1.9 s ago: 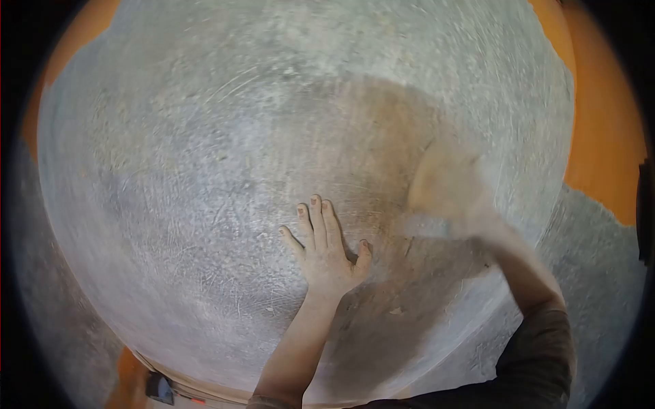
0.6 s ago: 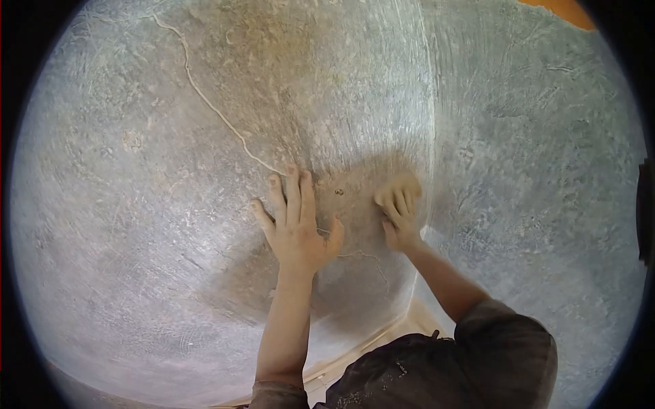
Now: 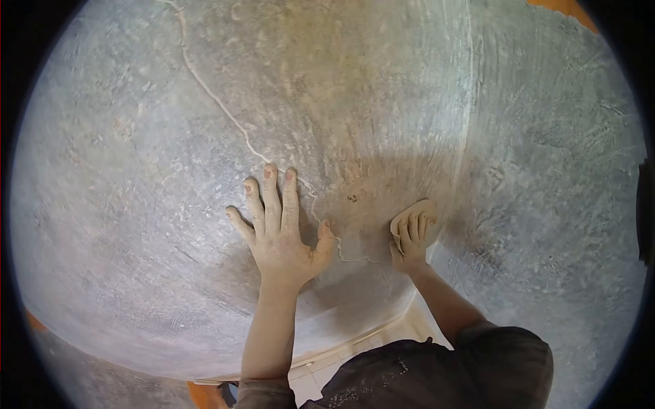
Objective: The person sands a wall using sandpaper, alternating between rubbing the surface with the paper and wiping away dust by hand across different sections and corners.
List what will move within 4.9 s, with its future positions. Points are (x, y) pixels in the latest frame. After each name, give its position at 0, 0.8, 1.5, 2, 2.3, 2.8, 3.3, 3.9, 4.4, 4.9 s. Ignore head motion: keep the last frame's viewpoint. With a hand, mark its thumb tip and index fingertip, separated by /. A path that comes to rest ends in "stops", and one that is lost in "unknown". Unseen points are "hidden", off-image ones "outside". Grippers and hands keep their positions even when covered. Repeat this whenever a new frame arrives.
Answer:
folded beige sandpaper sheet: (414, 223) (399, 28) (76, 44) hidden (104, 9) outside outside hidden hidden hidden
left hand: (323, 222)/(287, 171) (190, 206)/(143, 160) (83, 227)/(49, 209) (86, 241)/(52, 221) (89, 234)/(55, 214) (104, 196)/(70, 149) (176, 67)/outside (158, 25)/outside (120, 51)/(108, 18) unknown
right hand: (392, 229)/(397, 206) (343, 57)/(380, 3) (79, 98)/(69, 62) (73, 106)/(58, 77) (128, 45)/(91, 22) (260, 3)/outside (349, 16)/outside unknown

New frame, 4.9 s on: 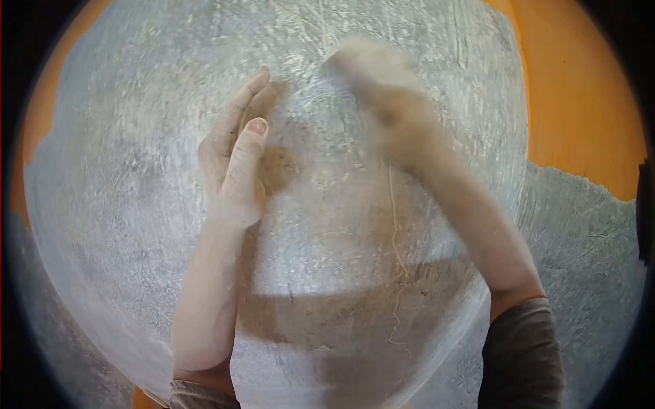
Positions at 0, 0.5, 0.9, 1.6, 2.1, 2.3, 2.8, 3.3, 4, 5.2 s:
folded beige sandpaper sheet: (366, 67) (204, 173) (200, 174) (173, 129) (161, 78) (155, 86) (139, 87) (217, 92) (189, 93) (456, 71)
left hand: (261, 117)/(264, 74) (226, 192)/(200, 126) (197, 193)/(200, 154) (187, 161)/(198, 134) (187, 93)/(191, 57) (176, 104)/(184, 70) (171, 93)/(171, 58) (226, 138)/(249, 96) (236, 133)/(231, 85) (451, 99)/(466, 84)
right hand: (364, 94)/(342, 69) (224, 165)/(205, 146) (227, 87)/(222, 51) (268, 50)/(260, 18) (297, 34)/(300, 2) (285, 46)/(289, 9) (286, 45)/(287, 8) (287, 50)/(289, 12) (344, 59)/(340, 22) (495, 87)/(504, 67)

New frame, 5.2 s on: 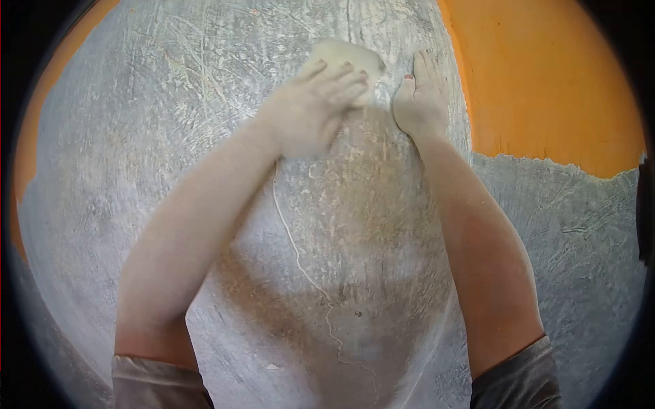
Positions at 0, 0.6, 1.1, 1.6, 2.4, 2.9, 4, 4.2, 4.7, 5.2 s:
folded beige sandpaper sheet: (341, 72) (333, 45) (345, 43) (336, 32) (393, 67) (316, 22) (388, 64) (326, 18) (398, 67) (354, 19)
left hand: (337, 104)/(361, 81) (343, 82)/(361, 60) (345, 75)/(360, 56) (353, 66)/(352, 58) (383, 93)/(399, 74) (342, 53)/(356, 25) (381, 83)/(391, 73) (355, 45)/(357, 41) (381, 96)/(399, 85) (380, 34)/(383, 25)
right hand: (407, 75)/(420, 50) (399, 85)/(418, 55) (420, 91)/(426, 60) unknown

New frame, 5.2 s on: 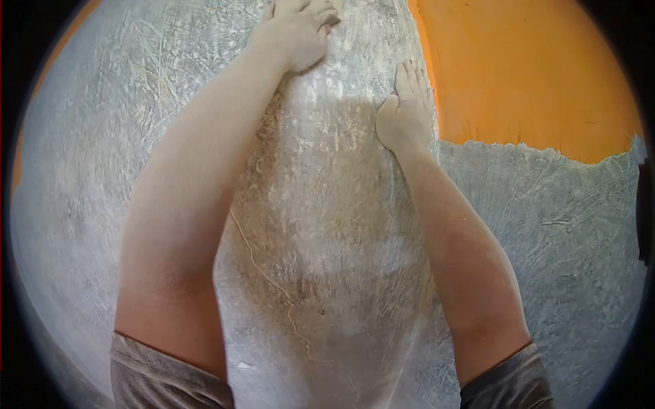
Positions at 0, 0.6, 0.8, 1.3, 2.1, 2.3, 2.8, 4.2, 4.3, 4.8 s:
folded beige sandpaper sheet: (305, 8) (347, 30) (343, 27) (326, 61) (315, 68) (327, 12) (328, 61) (311, 121) (323, 62) (329, 83)
left hand: (330, 20)/(337, 13) (345, 64)/(355, 49) (353, 64)/(358, 46) (327, 84)/(341, 69) (324, 98)/(332, 75) (349, 49)/(349, 31) (338, 96)/(345, 69) (323, 164)/(332, 127) (336, 99)/(344, 69) (342, 123)/(349, 92)

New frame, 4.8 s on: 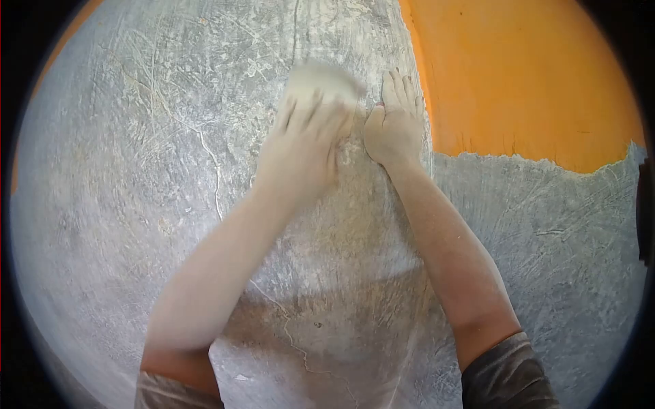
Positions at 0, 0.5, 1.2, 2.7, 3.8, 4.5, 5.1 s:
folded beige sandpaper sheet: (321, 97) (325, 131) (333, 83) (352, 60) (346, 50) (310, 114) (310, 37)
left hand: (335, 138)/(342, 106) (332, 175)/(344, 142) (349, 135)/(348, 110) (271, 120)/(265, 76) (264, 134)/(263, 87) (257, 127)/(251, 82) (240, 130)/(245, 84)
right hand: (383, 106)/(392, 74) (384, 108)/(393, 75) (326, 74)/(322, 57) (309, 76)/(342, 38) (322, 69)/(338, 34) (287, 131)/(293, 84) (288, 65)/(300, 31)

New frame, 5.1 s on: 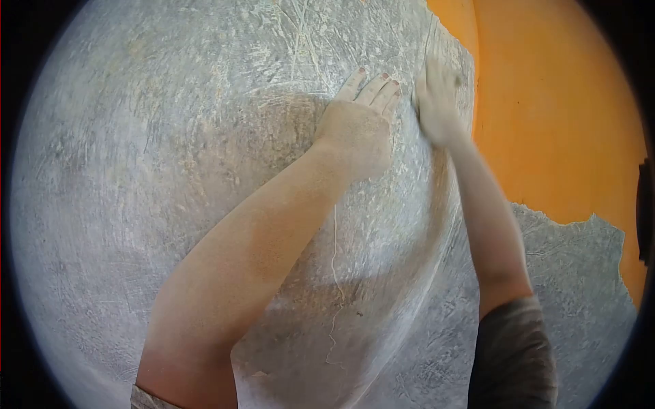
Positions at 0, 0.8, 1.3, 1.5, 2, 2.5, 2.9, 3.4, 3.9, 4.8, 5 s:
folded beige sandpaper sheet: (442, 80) (439, 107) (443, 69) (435, 120) (430, 140) (454, 158) (452, 169) (450, 162) (451, 160) (454, 179) (468, 100)
right hand: (420, 91)/(429, 66) (417, 111)/(428, 81) (421, 67)/(429, 46) (418, 117)/(429, 87) (414, 143)/(421, 109) (442, 154)/(450, 128) (442, 166)/(451, 138) (434, 169)/(445, 141) (437, 164)/(446, 136) (444, 190)/(456, 161) (453, 95)/(464, 76)

